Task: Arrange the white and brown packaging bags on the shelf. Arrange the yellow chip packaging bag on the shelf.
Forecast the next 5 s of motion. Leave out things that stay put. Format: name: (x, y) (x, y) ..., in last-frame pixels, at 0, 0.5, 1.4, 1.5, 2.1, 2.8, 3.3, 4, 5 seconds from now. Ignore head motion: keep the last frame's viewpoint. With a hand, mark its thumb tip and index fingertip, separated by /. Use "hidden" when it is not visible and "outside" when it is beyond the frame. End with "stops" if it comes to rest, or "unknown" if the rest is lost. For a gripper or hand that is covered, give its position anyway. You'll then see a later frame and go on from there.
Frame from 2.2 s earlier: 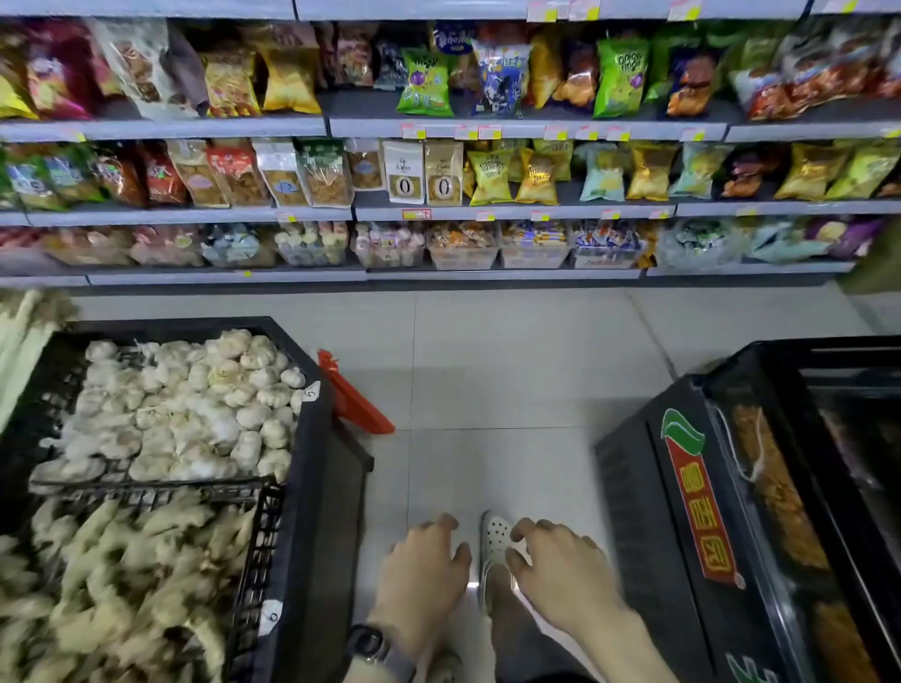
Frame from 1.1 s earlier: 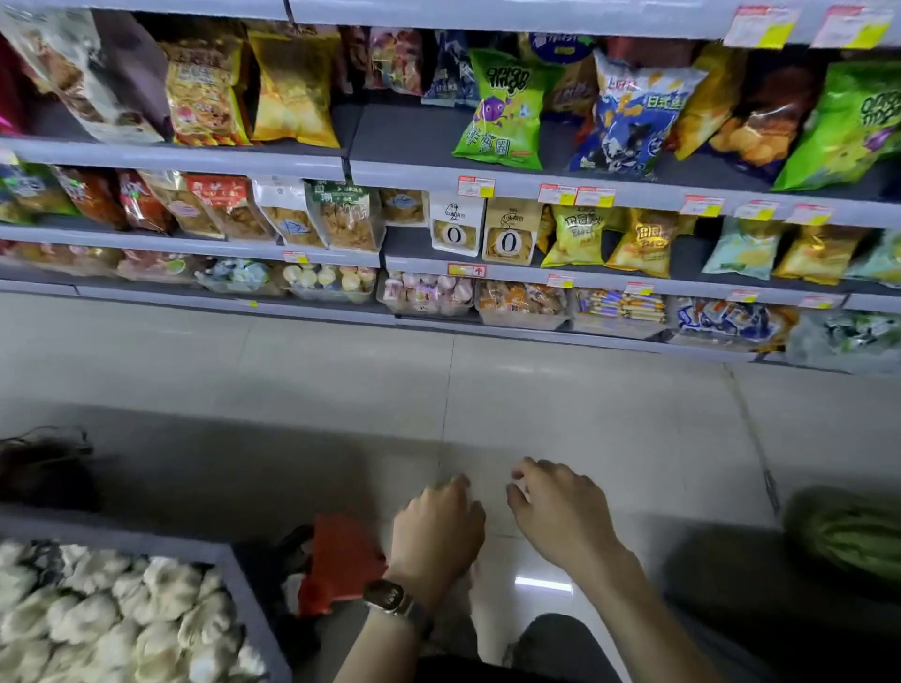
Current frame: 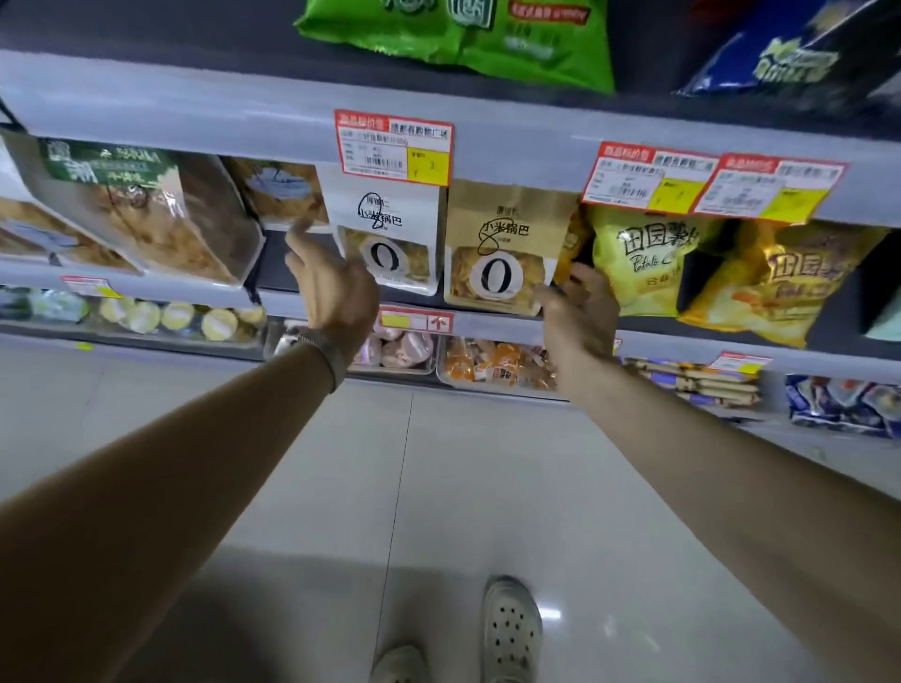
white millet crisp pouch: (383, 232) (383, 229) (293, 322) (312, 313) (489, 239) (487, 239) (489, 241) (470, 251) (470, 251)
brown millet crisp pouch: (501, 249) (503, 246) (366, 221) (364, 239) stops
left hand: (349, 263)/(318, 232) (337, 222)/(329, 234) (245, 340)/(245, 354) (261, 330)/(260, 345) (427, 228)/(424, 240) (457, 286)/(441, 235) (492, 300)/(466, 250) (488, 319)/(473, 279) (675, 267)/(591, 250)
right hand: (533, 282)/(566, 267) (534, 259)/(546, 265) (408, 239)/(418, 243) (414, 243)/(427, 242) (528, 281)/(531, 253) (520, 297)/(531, 259) (514, 308)/(524, 266) (534, 305)/(541, 266) (781, 286)/(827, 288)

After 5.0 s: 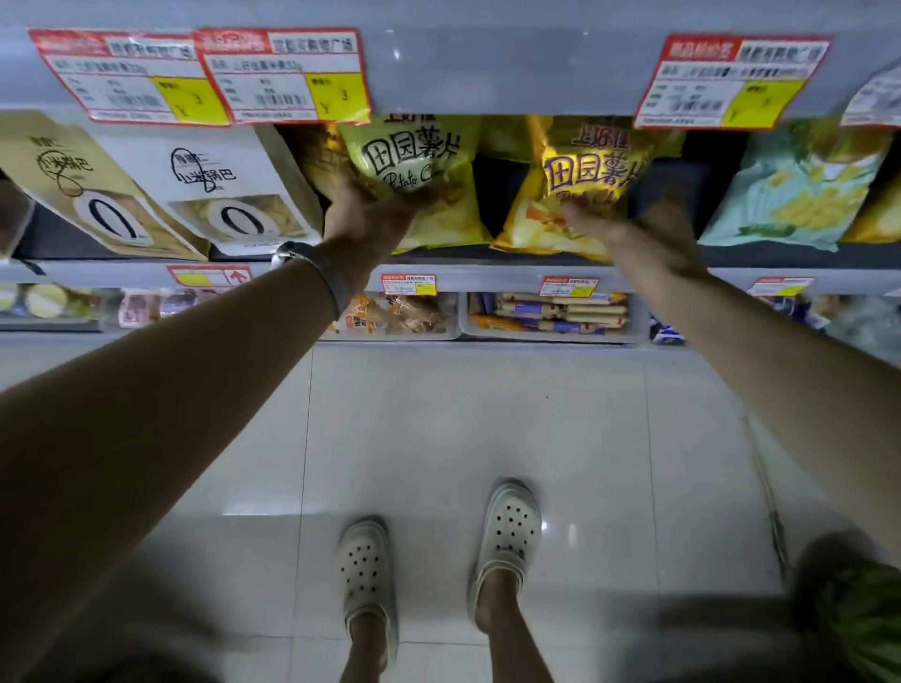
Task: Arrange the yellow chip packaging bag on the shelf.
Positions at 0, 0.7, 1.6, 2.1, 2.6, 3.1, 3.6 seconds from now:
yellow-green potato chip bag: (418, 180) (349, 265) (464, 227) (596, 178) (585, 189) stops
golden yellow potato chip bag: (580, 190) (520, 171) (416, 183) stops
left hand: (440, 187)/(390, 175) (372, 300)/(325, 271) (473, 270)/(423, 235) (622, 196)/(554, 177) (571, 248)/(523, 188) (616, 327)/(608, 276) (808, 295)/(775, 252)
right hand: (556, 198)/(644, 192) (491, 226)/(542, 177) (563, 242)/(559, 237) (630, 229)/(641, 189) (615, 231)/(623, 200) (738, 289)/(719, 291) outside

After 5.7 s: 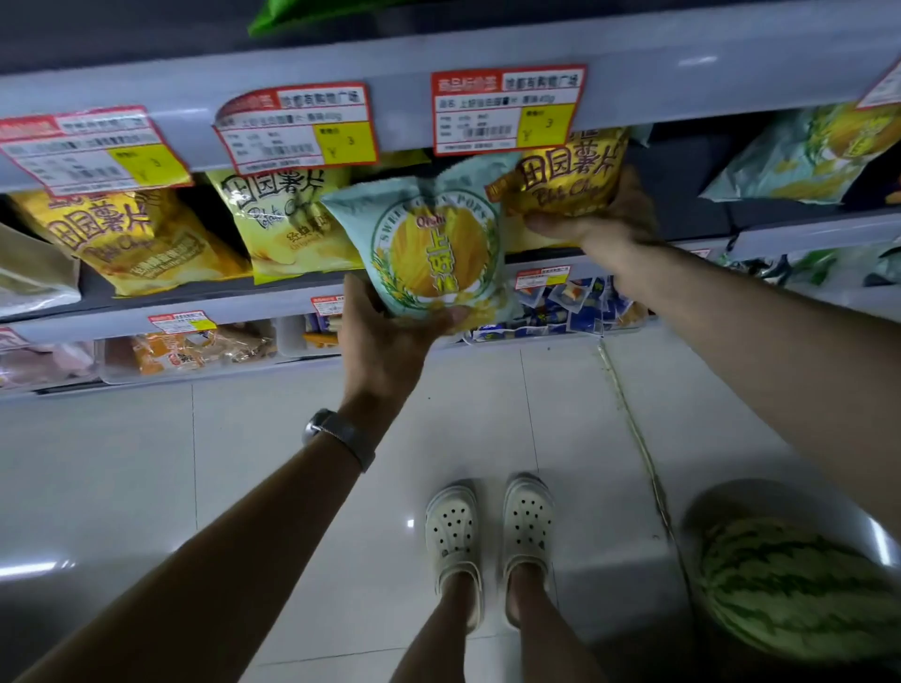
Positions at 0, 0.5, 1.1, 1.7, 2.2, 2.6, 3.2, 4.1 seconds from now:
light blue corn pops bag: (429, 251) (443, 273) (499, 197) (494, 183) (514, 187) (486, 197) stops
golden yellow potato chip bag: (563, 186) (576, 180) (654, 177) (656, 176) (725, 186) (872, 214) outside outside
left hand: (462, 319)/(394, 289) (465, 337)/(403, 312) (558, 245)/(474, 224) (539, 207)/(489, 171) (559, 209)/(489, 178) (735, 256)/(716, 207) outside outside/(881, 213)
right hand: (525, 215)/(585, 176) (540, 197)/(600, 173) (660, 188)/(689, 173) (650, 206)/(692, 169) (735, 260)/(764, 204) (881, 290)/outside outside outside

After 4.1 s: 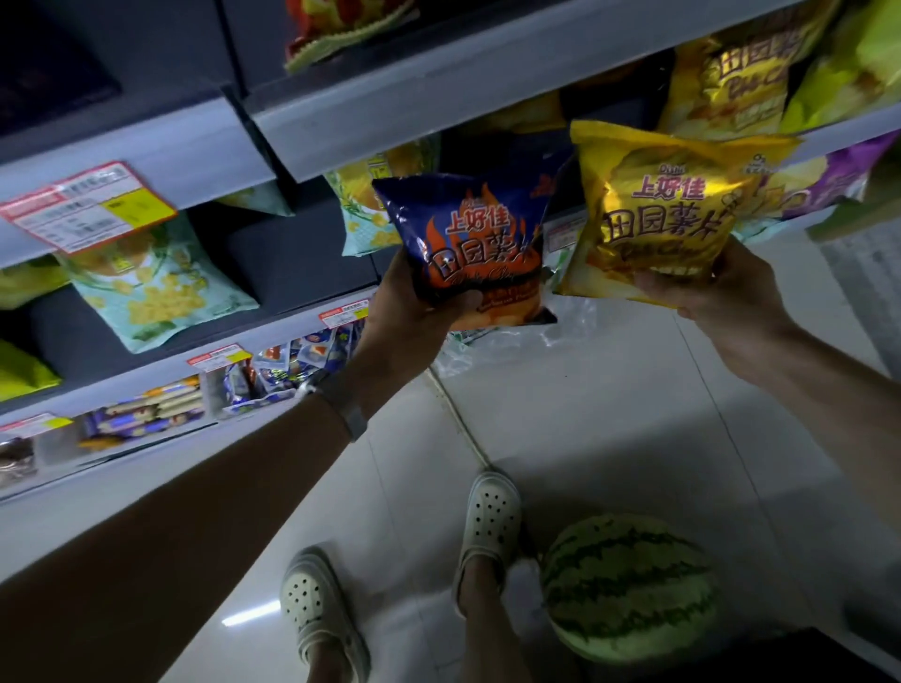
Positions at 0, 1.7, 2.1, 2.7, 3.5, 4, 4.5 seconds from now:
golden yellow potato chip bag: (664, 214) hidden hidden (536, 161) stops
dark blue and orange chip bag: (476, 246) hidden hidden (266, 262) stops
golden yellow potato chip bag: (739, 73) (739, 73) (739, 73) (739, 73) (739, 73) (708, 106) (752, 96)
yellow-green potato chip bag: (849, 68) (849, 68) (849, 68) (849, 68) (849, 68) (842, 64) (865, 46)

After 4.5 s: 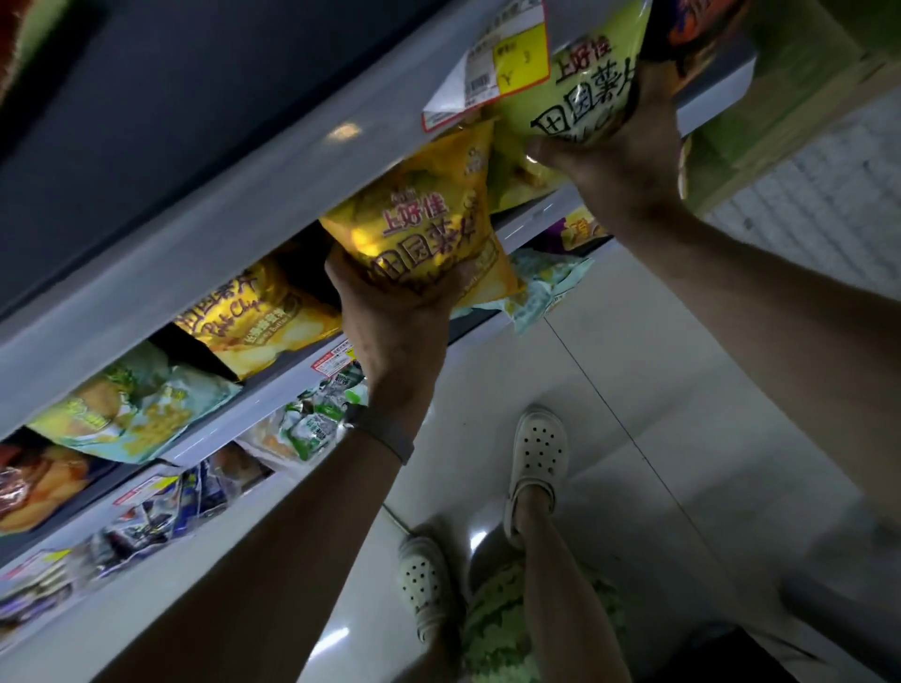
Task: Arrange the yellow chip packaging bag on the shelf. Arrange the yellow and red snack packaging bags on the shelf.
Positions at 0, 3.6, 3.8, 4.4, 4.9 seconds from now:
golden yellow potato chip bag: (422, 225) (531, 153) stops
yellow-green potato chip bag: (574, 101) (397, 235) stops
left hand: (468, 263)/(386, 238) (429, 266)/(348, 229) (428, 294)/(349, 241) (424, 422)/(400, 374) unknown
right hand: (526, 140)/(605, 88) (631, 73)/outside (638, 109)/(695, 63) (524, 373)/(546, 341) unknown

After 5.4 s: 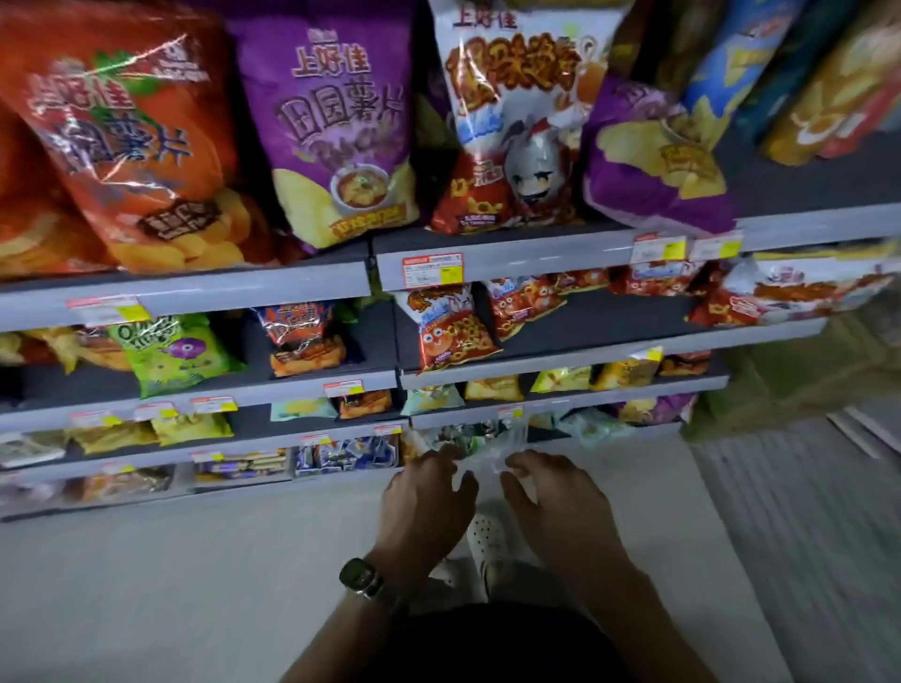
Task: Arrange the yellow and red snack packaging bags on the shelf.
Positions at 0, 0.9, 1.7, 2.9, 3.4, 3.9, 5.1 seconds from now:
left hand: (472, 463)/(468, 441) (222, 567)/(218, 560) outside outside outside outside outside
right hand: (504, 468)/(504, 456) (246, 541)/(249, 528) outside outside outside outside outside

